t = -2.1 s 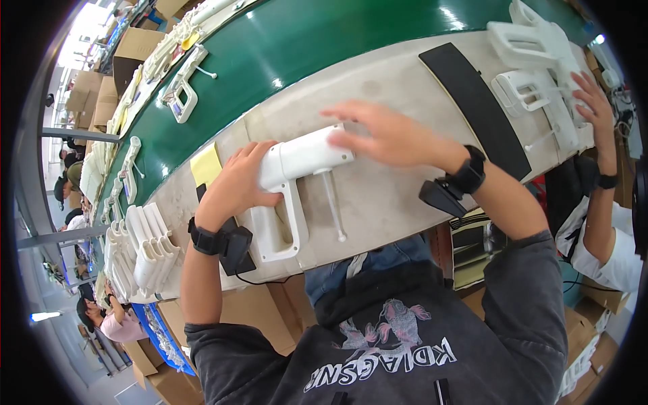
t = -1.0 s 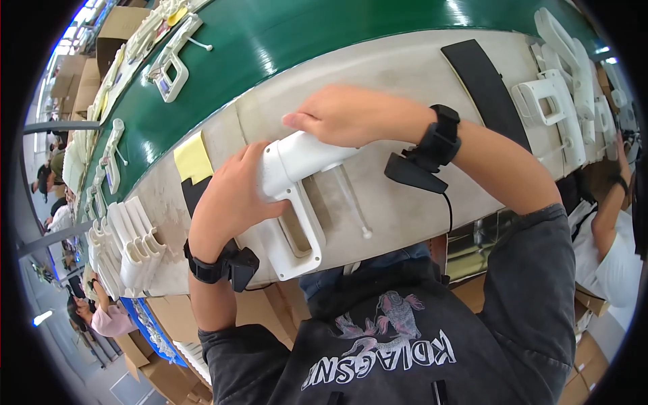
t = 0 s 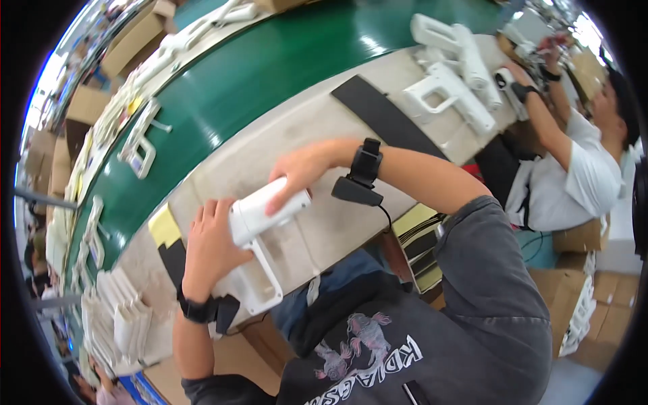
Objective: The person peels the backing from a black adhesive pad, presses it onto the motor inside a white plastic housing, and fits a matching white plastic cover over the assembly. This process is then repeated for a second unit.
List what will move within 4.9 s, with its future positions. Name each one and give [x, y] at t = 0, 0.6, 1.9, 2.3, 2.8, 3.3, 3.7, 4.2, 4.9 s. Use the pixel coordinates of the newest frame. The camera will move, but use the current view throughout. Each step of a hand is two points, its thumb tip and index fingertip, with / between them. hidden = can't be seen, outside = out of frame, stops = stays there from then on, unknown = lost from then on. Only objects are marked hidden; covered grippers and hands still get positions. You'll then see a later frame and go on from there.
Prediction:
assembled white plastic spray gun: [261, 231] [411, 54] hidden hidden hidden [384, 65] stops
white plastic housing with motor: [140, 140] [140, 140] [140, 140] [149, 122] [202, 188] [232, 225] stops
black pad sheet with yellow backing: [174, 258] [174, 258] [174, 258] [174, 258] [186, 249] [186, 317] [231, 311] [260, 310] [179, 273]
small black adhesive pad: hidden hidden hidden hidden hidden hidden hidden [219, 246] [271, 118]
left hand: [246, 248]/[235, 204] [245, 224]/[236, 193] [244, 191]/[243, 186] [229, 184]/[228, 182] [192, 225]/[161, 233] [187, 301]/[179, 286] [258, 304]/[249, 299] [266, 320]/[259, 309] [172, 251]/[157, 245]
right hand: [268, 206]/[286, 194] [457, 67]/[444, 82] [182, 136]/[170, 131] [184, 129]/[180, 126] [255, 213]/[246, 208] [267, 269]/[259, 262] [241, 305]/[221, 300] [235, 245]/[225, 240] [270, 119]/[262, 120]

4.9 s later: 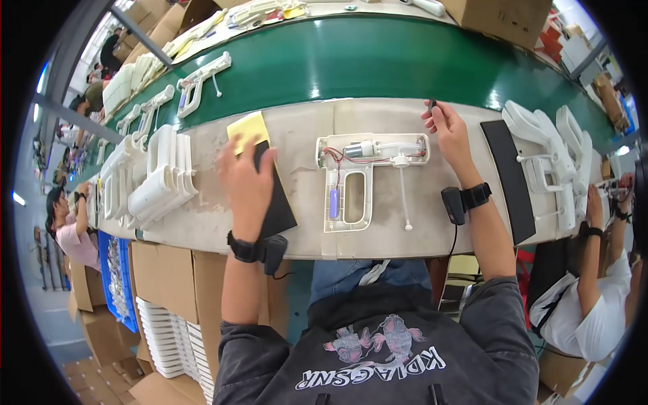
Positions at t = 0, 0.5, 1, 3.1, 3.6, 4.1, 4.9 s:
black pad sheet with yellow backing: [263, 177] [256, 163] [256, 163] [324, 254] [315, 265] [262, 192] [263, 180]
small black adhesive pad: [432, 105] [435, 105] [431, 104] [355, 149] stops
small black adhesive pad: hidden hidden hidden hidden [338, 266] [323, 210] [317, 212]
left hand: [266, 154]/[254, 139] [357, 158]/[358, 142] [356, 161]/[357, 147] [336, 263]/[339, 241] [322, 285]/[317, 249] [248, 162]/[236, 147] [185, 200]/[175, 193]
right hand: [430, 106]/[420, 101] [437, 111]/[426, 105] [433, 112]/[425, 106] [366, 250]/[346, 230] [357, 274]/[339, 256] [347, 210]/[328, 204] [360, 212]/[347, 207]

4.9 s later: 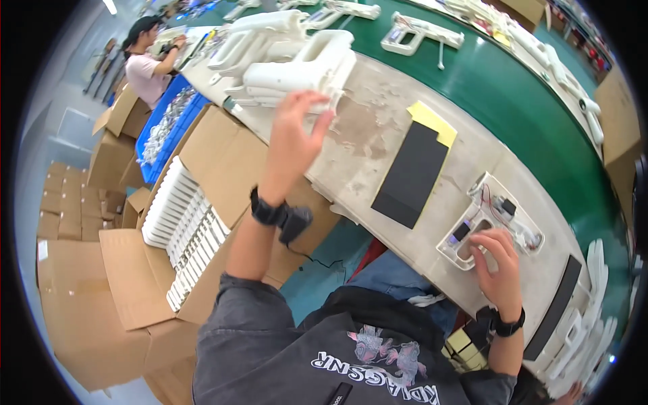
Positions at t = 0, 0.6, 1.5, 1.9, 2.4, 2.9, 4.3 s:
white plastic housing with motor: [491, 218] [491, 218] [493, 222] [487, 221] [480, 217] [562, 249] hidden
black pad sheet with yellow backing: [415, 167] [415, 167] [415, 167] [415, 167] [415, 167] [415, 167] [441, 227]
white plastic cover: [302, 69] [293, 69] [505, 215] [497, 215] [491, 214] [572, 253] hidden
left hand: [335, 115]/[329, 100] [338, 61]/[326, 53] [451, 228]/[465, 234] [451, 224]/[462, 229] [433, 225]/[470, 241] [397, 162]/[417, 137] [450, 249]/[461, 220]
right hand: [473, 253]/[471, 243] [497, 270]/[497, 262] [529, 248]/[552, 221] [520, 246]/[540, 222] [515, 243]/[533, 218] [570, 302]/[592, 291] [483, 234]/[482, 214]

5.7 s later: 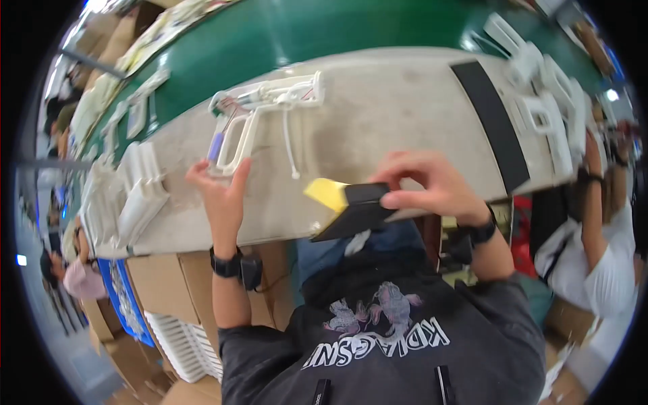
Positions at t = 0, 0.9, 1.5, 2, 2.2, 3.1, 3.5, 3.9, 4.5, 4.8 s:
white plastic housing with motor: [258, 113] [309, 143] stops
black pad sheet with yellow backing: [351, 208] [324, 208] [331, 237] [342, 234] [332, 232] [313, 228] [315, 243] [323, 248] stops
small black adhesive pad: hidden hidden [364, 130] [351, 118] [333, 107] [298, 125] stops
small black adhesive pad: hidden hidden hidden hidden hidden hidden [335, 227] [311, 178] [307, 168] [304, 174]
left hand: [247, 160]/[211, 160] [327, 240]/[314, 223] [327, 262]/[322, 234] [338, 257]/[332, 227] [329, 260]/[321, 232] [300, 242]/[294, 221] [317, 256]/[305, 245] [318, 270]/[313, 253] [316, 262]/[312, 240] [316, 259]/[313, 236]
right hand: [389, 204]/[377, 186] [346, 215]/[337, 193] [372, 141]/[363, 130] [355, 125]/[344, 110] [340, 116]/[335, 100] [318, 148]/[304, 127] [308, 243]/[287, 227] [297, 193]/[275, 187] [293, 175]/[273, 178] [285, 179]/[277, 178]

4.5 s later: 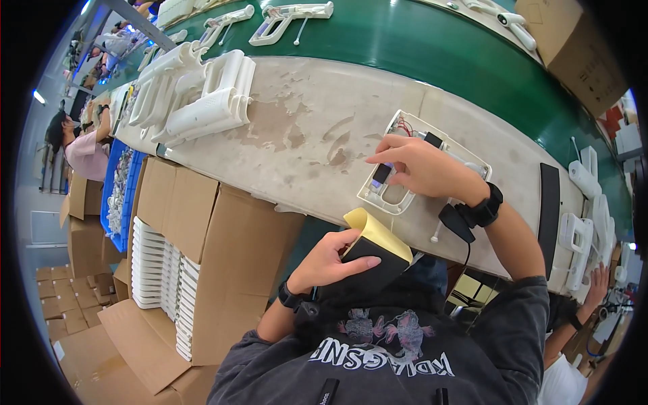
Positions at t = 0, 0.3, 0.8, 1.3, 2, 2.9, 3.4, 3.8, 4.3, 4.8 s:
white plastic housing with motor: [420, 158] [420, 158] [420, 158] [420, 158] [420, 158] [420, 158] [421, 164] [421, 164] [420, 178] [533, 203]
black pad sheet with yellow backing: [373, 253] [374, 252] [400, 222] [510, 216] stops
white plastic cover: [215, 101] [215, 101] [215, 101] [213, 100] [392, 165] [423, 151] [421, 156] [421, 157] [421, 172] [535, 198]
left hand: [373, 264]/[376, 242] [374, 261]/[378, 239] [393, 247]/[385, 188] [243, 76]/[223, 63] [367, 227]/[394, 211] [402, 135]/[415, 99] [402, 146]/[411, 112] [403, 153]/[407, 117] [398, 175]/[414, 133] [452, 166]/[465, 131]
right hand: [393, 176]/[375, 168] [386, 175]/[379, 171] [422, 249]/[408, 185] [535, 210]/[547, 187] [527, 212]/[534, 185] [475, 183]/[488, 147] [471, 185]/[481, 149] [470, 179]/[478, 145] [465, 189]/[466, 156] [576, 238]/[568, 221]

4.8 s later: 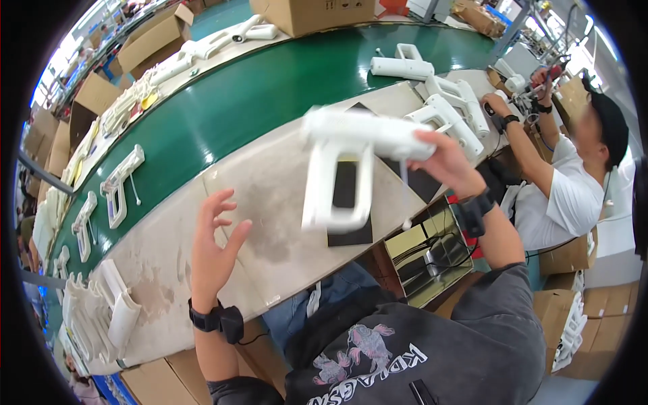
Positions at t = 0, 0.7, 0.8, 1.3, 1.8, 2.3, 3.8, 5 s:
white plastic housing with motor: [354, 157] [449, 88] [450, 84] hidden hidden hidden hidden hidden
white plastic housing with motor: [122, 182] [122, 182] [122, 182] [122, 182] [132, 174] [210, 239] [228, 234] [228, 234]
black pad sheet with yellow backing: [349, 197] [349, 197] [349, 197] [349, 197] [349, 197] [349, 197] [251, 289] [243, 325]
white plastic cover: [352, 152] [449, 85] [449, 82] hidden hidden hidden hidden hidden
left hand: [246, 227]/[230, 192] [223, 248]/[223, 232] [218, 247]/[217, 233] [135, 200]/[115, 205] [123, 193]/[105, 208] [204, 289]/[169, 288] [245, 287]/[243, 268] [232, 329]/[233, 311]
right hand: [421, 132]/[403, 128] [461, 106]/[460, 113] [465, 106]/[463, 109] [482, 107]/[478, 108] [385, 186]/[381, 179] [354, 187]/[352, 177] [277, 282]/[250, 261] [231, 216]/[221, 209]

